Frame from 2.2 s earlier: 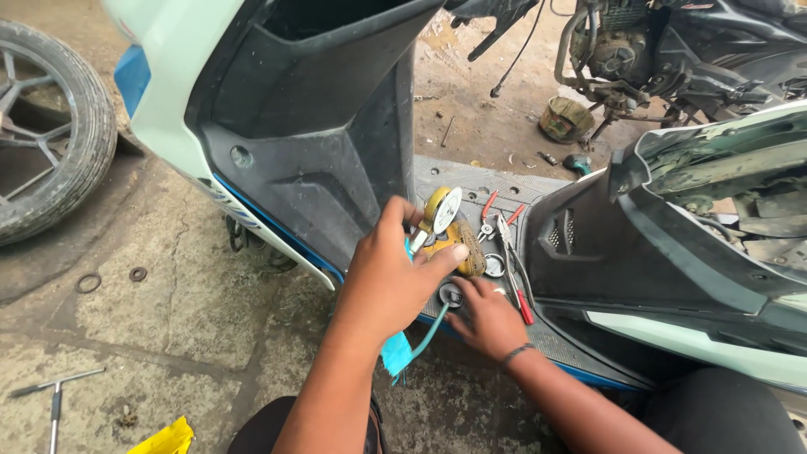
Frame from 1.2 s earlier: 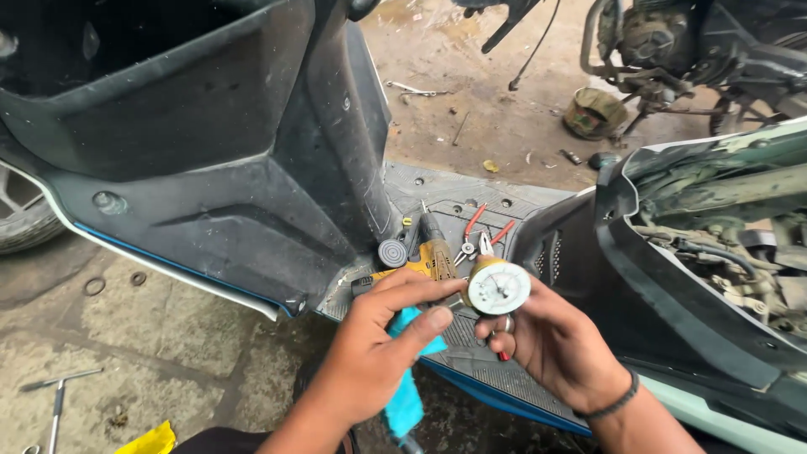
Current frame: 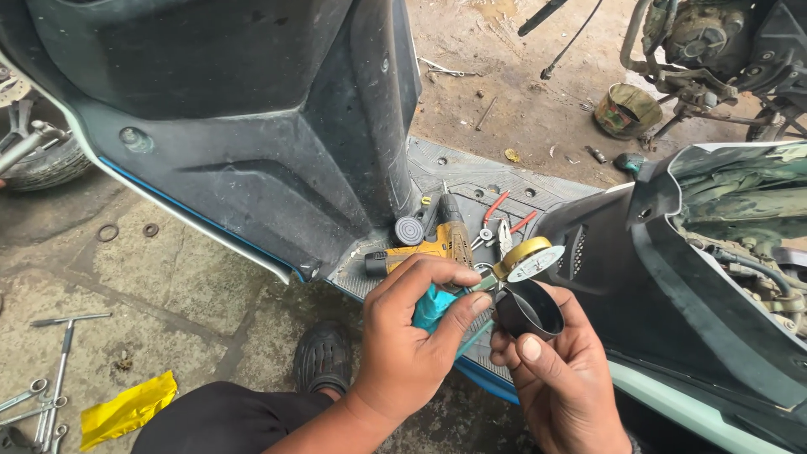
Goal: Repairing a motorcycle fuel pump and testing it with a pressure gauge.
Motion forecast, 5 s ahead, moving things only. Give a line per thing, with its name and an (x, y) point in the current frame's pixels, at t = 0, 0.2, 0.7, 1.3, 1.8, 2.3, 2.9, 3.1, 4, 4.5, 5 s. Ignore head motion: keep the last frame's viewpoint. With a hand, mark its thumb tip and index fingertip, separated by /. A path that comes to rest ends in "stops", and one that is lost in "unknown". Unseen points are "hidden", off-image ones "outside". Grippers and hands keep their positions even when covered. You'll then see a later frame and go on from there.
pressure gauge with teal hose: (531, 261) (533, 260) (524, 259) (517, 255) (559, 258) (574, 262) (572, 275) (572, 280) (561, 291) (580, 306) (591, 311)
round black gauge casing: (527, 310) (523, 311) (520, 302) (498, 308) (523, 300) (539, 296) (533, 305) (529, 307) (524, 310) (537, 321) (556, 327)
turquoise cloth: (435, 310) (439, 316) (442, 362) (460, 375) (453, 341) (456, 354) (450, 361) (443, 355) (447, 362) (455, 354) (366, 311)
left hand: (482, 296)/(468, 281) (480, 298)/(471, 274) (473, 288)/(482, 282) (468, 277)/(466, 284) (477, 292)/(474, 291) (479, 300)/(481, 293) (488, 302)/(484, 307) (489, 304)/(486, 314) (486, 302)/(482, 306) (492, 314)/(481, 321) (512, 348)/(507, 307)
right hand: (526, 339)/(526, 293) (526, 337)/(518, 294) (520, 328)/(516, 271) (497, 346)/(505, 289) (519, 335)/(517, 275) (551, 321)/(525, 267) (547, 326)/(526, 264) (552, 328)/(520, 267) (554, 325)/(512, 275) (566, 348)/(535, 279) (591, 352)/(542, 288)

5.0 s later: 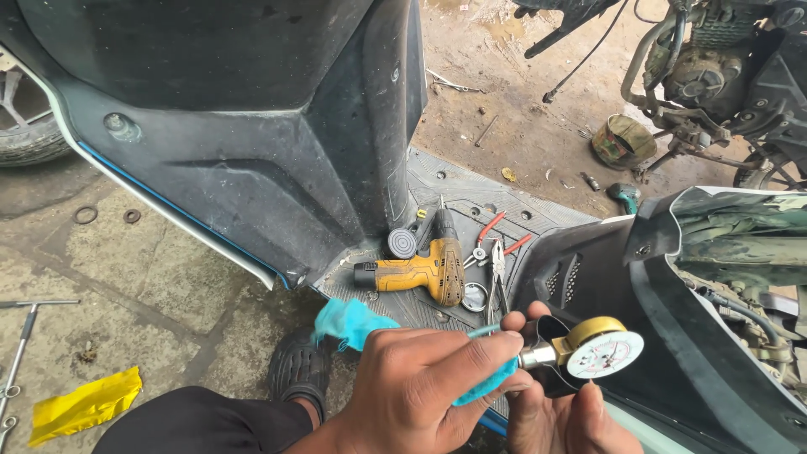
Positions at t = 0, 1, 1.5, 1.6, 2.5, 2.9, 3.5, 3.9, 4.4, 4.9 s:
pressure gauge with teal hose: (601, 351) (556, 323) (568, 325) (572, 326) (548, 329) (554, 332) (556, 343) (560, 354) (537, 358) (534, 356)
round black gauge casing: (552, 357) (527, 342) (539, 345) (546, 344) (532, 344) (536, 339) (546, 326) (559, 349) (539, 356) (537, 353)
turquoise cloth: (366, 330) (333, 334) (472, 352) (376, 354) (446, 330) (452, 333) (455, 340) (453, 341) (451, 348) (451, 364)
left hand: (515, 382)/(514, 339) (487, 346)/(479, 323) (501, 339)/(494, 325) (503, 353)/(495, 331) (477, 320)/(480, 339) (486, 329)/(490, 360) (487, 339)/(478, 324) (488, 342)/(480, 353) (485, 345)/(473, 346) (500, 361)/(497, 359)
right hand: (588, 387)/(540, 315) (557, 363)/(529, 299) (570, 365)/(533, 305) (581, 363)/(540, 306) (555, 364)/(541, 290) (569, 368)/(552, 285) (584, 366)/(556, 289) (536, 401)/(547, 308) (521, 401)/(537, 319) (527, 399)/(523, 316)

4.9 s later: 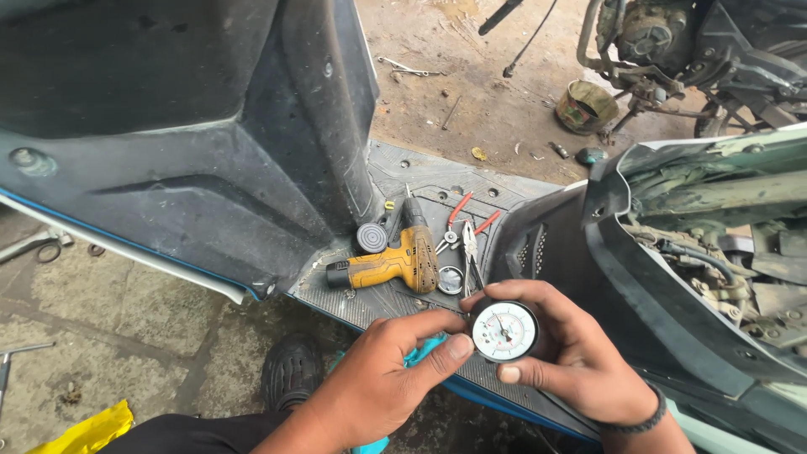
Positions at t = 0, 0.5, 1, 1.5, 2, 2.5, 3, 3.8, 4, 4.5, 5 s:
pressure gauge with teal hose: (503, 332) (495, 318) (487, 304) (479, 321) (465, 295) (428, 265) (439, 296) (446, 283) (455, 294) (483, 316) (480, 323)
round black gauge casing: (507, 328) (496, 313) (484, 298) (477, 313) (459, 290) (422, 263) (437, 294) (438, 284) (447, 284) (478, 286) (464, 294)
turquoise cloth: (422, 352) (411, 430) (423, 428) (433, 408) (464, 408) (448, 346) (452, 388) (448, 407) (458, 419) (523, 421) (532, 430)
left hand: (467, 342)/(469, 340) (456, 328)/(471, 334) (451, 321)/(464, 313) (444, 303)/(456, 321) (434, 298)/(445, 309) (404, 284)/(434, 255) (436, 331)/(445, 258) (460, 327)/(437, 273) (473, 330)/(436, 273) (499, 330)/(438, 276) (433, 346)/(495, 253)
right hand: (502, 374)/(490, 294) (506, 355)/(485, 277) (486, 330)/(484, 270) (474, 338)/(481, 283) (464, 327)/(490, 314) (446, 365)/(458, 314) (463, 357)/(469, 324) (458, 358)/(464, 308) (466, 364)/(469, 314) (505, 362)/(478, 313) (517, 364)/(470, 311)

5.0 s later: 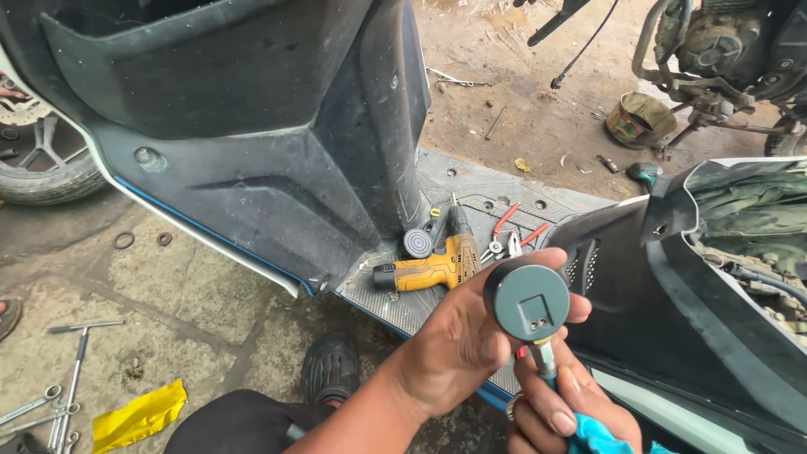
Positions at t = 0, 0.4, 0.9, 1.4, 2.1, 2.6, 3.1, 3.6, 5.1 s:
pressure gauge with teal hose: (537, 330) (524, 325) (521, 331) (519, 336) (518, 333) (483, 282) (343, 219) (488, 319) (508, 333)
round black gauge casing: (527, 300) (513, 296) (512, 302) (504, 310) (506, 305) (459, 254) (301, 192) (461, 289) (497, 306)
turquoise cloth: (599, 439) (595, 446) (644, 444) (589, 447) (586, 446) (484, 382) (446, 377) (444, 287) (444, 287)
left hand: (500, 347)/(556, 262) (494, 333)/(544, 275) (523, 368)/(532, 280) (529, 372)/(523, 285) (529, 360)/(531, 282) (488, 309)/(481, 237) (360, 245)/(344, 169) (491, 349)/(485, 263) (445, 318)/(539, 288)
right hand: (572, 375)/(521, 319) (563, 375)/(525, 323) (554, 362)/(515, 348) (551, 376)/(516, 358) (551, 379)/(511, 326) (559, 383)/(482, 335) (469, 373)/(464, 361) (528, 366)/(478, 379) (533, 389)/(490, 388)

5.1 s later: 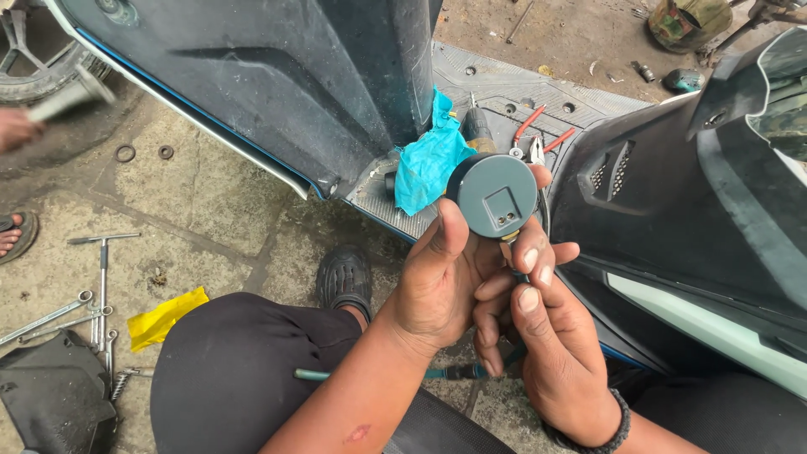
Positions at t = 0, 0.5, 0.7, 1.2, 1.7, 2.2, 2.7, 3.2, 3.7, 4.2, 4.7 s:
pressure gauge with teal hose: (507, 230) (498, 220) (490, 219) (506, 206) (506, 192) (487, 183) (485, 181) (465, 174) (451, 168) (480, 188) (488, 196)
round black gauge casing: (494, 195) (483, 187) (478, 190) (497, 171) (503, 152) (477, 148) (477, 143) (455, 136) (440, 135) (474, 156) (484, 162)
left hand: (433, 202)/(544, 181) (422, 183)/(533, 174) (427, 183)/(524, 174) (448, 161)/(547, 161) (444, 140)/(552, 145) (422, 135)/(525, 148) (417, 128)/(525, 139) (392, 123)/(503, 133) (386, 121)/(488, 131) (422, 142)/(515, 157) (433, 149)/(529, 162)
right hand: (532, 289)/(487, 292) (510, 294)/(498, 308) (497, 290)/(501, 305) (499, 284)/(499, 281) (499, 281)/(499, 263) (493, 274)/(499, 277) (488, 279)/(488, 264) (564, 195)/(558, 179) (512, 204)/(510, 199) (502, 204)/(506, 198) (545, 163)/(555, 152)

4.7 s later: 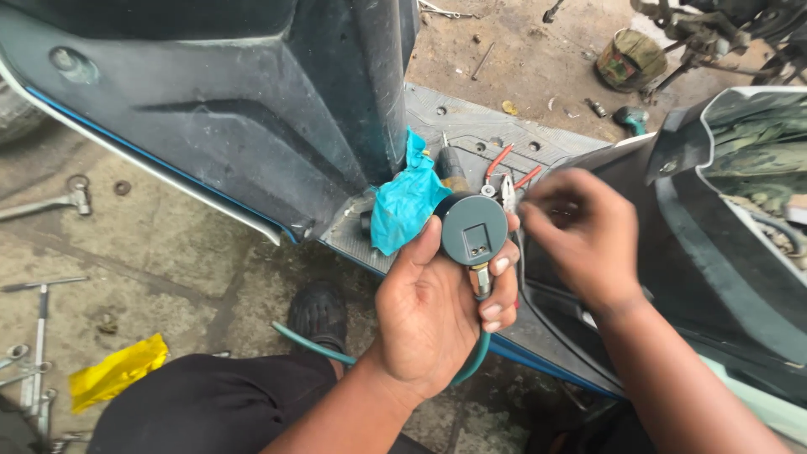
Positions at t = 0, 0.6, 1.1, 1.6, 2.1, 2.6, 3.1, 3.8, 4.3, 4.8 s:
pressure gauge with teal hose: (478, 261) (502, 280) (501, 280) (504, 284) (498, 283) (500, 281) (508, 280) (504, 283) (484, 262) (504, 275)
round black gauge casing: (473, 228) (499, 246) (500, 244) (504, 247) (497, 244) (501, 246) (508, 246) (512, 248) (482, 228) (497, 241)
tiny screw: hidden (506, 271) (508, 267) (512, 268) (507, 267) (506, 270) (524, 268) hidden hidden hidden
left hand: (424, 216)/(515, 227) (457, 237)/(535, 242) (459, 237)/(528, 242) (471, 239)/(531, 246) (464, 237)/(521, 248) (463, 235)/(526, 250) (461, 231)/(541, 246) (469, 233)/(538, 249) (439, 224)/(513, 227) (443, 225)/(537, 228)
right hand: (525, 216)/(534, 205) (516, 279)/(578, 276) (516, 276)/(529, 263) (520, 282)/(529, 259) (520, 275)/(523, 259) (518, 291)/(525, 269) (537, 275)/(540, 258) (541, 273)/(545, 258) (513, 287)/(496, 286) (520, 301)/(513, 279)

